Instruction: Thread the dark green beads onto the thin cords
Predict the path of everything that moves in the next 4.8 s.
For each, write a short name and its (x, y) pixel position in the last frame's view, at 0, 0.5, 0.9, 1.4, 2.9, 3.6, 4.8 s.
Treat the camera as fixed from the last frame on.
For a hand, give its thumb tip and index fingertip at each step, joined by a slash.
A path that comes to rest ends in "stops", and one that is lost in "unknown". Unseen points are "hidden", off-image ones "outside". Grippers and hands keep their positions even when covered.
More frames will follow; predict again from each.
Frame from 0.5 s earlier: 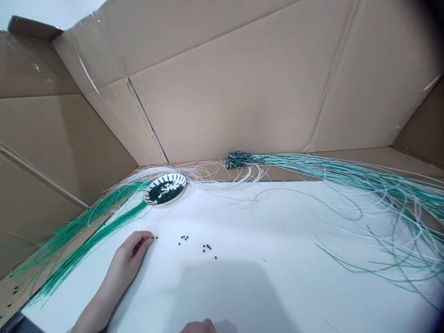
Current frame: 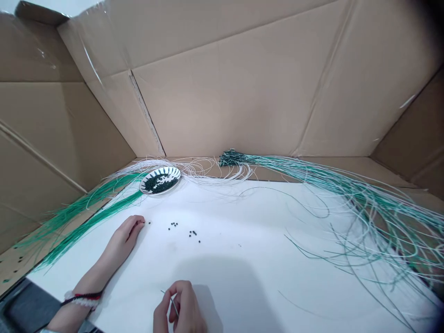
thin white and green cords: hidden (178, 304) (187, 298) (109, 301) outside outside outside
dark green bead: hidden hidden hidden (103, 272) (71, 298) (73, 305) (67, 311)
left hand: (147, 221)/(146, 224) (147, 221)/(145, 222) (141, 222)/(141, 224) (97, 272)/(114, 273) (76, 296)/(65, 304) (81, 300)/(67, 311) (76, 306)/(63, 316)

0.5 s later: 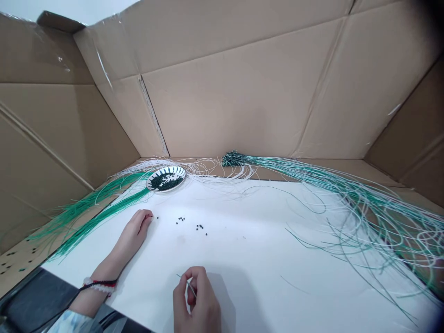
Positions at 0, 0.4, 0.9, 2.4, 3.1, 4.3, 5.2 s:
thin white and green cords: (190, 287) (199, 281) (135, 276) (101, 303) (102, 310) (97, 315) (111, 313)
dark green bead: hidden hidden (125, 254) (100, 275) (102, 281) (98, 285) (100, 289)
left hand: (156, 215)/(154, 217) (152, 215)/(151, 217) (122, 253)/(134, 257) (103, 273)/(96, 279) (107, 278)/(99, 283) (104, 282)/(98, 287) (106, 290)/(98, 302)
right hand: (190, 279)/(180, 287) (191, 267)/(185, 276) (124, 259)/(126, 268) (97, 282)/(92, 288) (98, 289)/(91, 295) (93, 296)/(86, 304) (103, 294)/(104, 301)

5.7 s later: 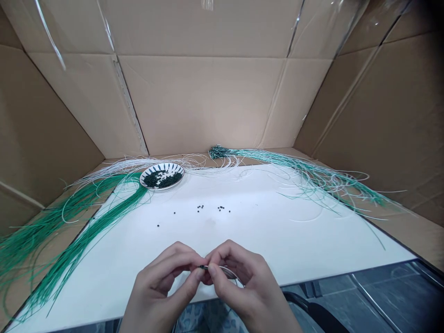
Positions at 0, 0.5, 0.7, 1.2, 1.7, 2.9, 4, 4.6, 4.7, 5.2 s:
thin white and green cords: (228, 271) (228, 271) (228, 272) (228, 270) (223, 266) (224, 270) (206, 268) (206, 270) stops
left hand: (206, 265)/(209, 271) (206, 266)/(210, 267) (206, 267)/(206, 265) (203, 268)/(205, 276) (204, 266)/(206, 273) (205, 263)/(202, 263) (208, 263)/(201, 260) (213, 264)/(206, 265) (214, 265)/(206, 264) (216, 268)/(208, 270)
right hand: (203, 270)/(208, 274) (204, 261)/(208, 273) (201, 265)/(209, 274) (202, 259)/(207, 274) (201, 261)/(202, 275) (207, 264)/(209, 280) (204, 266)/(210, 287) (203, 271)/(216, 290) (204, 272)/(217, 289) (206, 268)/(215, 289)

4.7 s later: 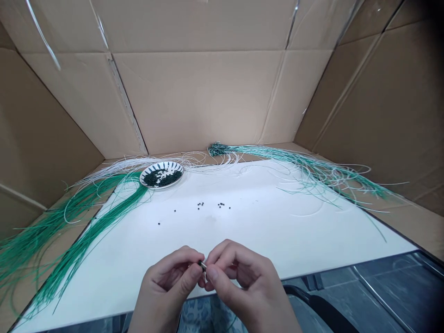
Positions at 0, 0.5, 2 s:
right hand: (202, 268)/(216, 284) (204, 264)/(214, 284) (207, 259)/(215, 282)

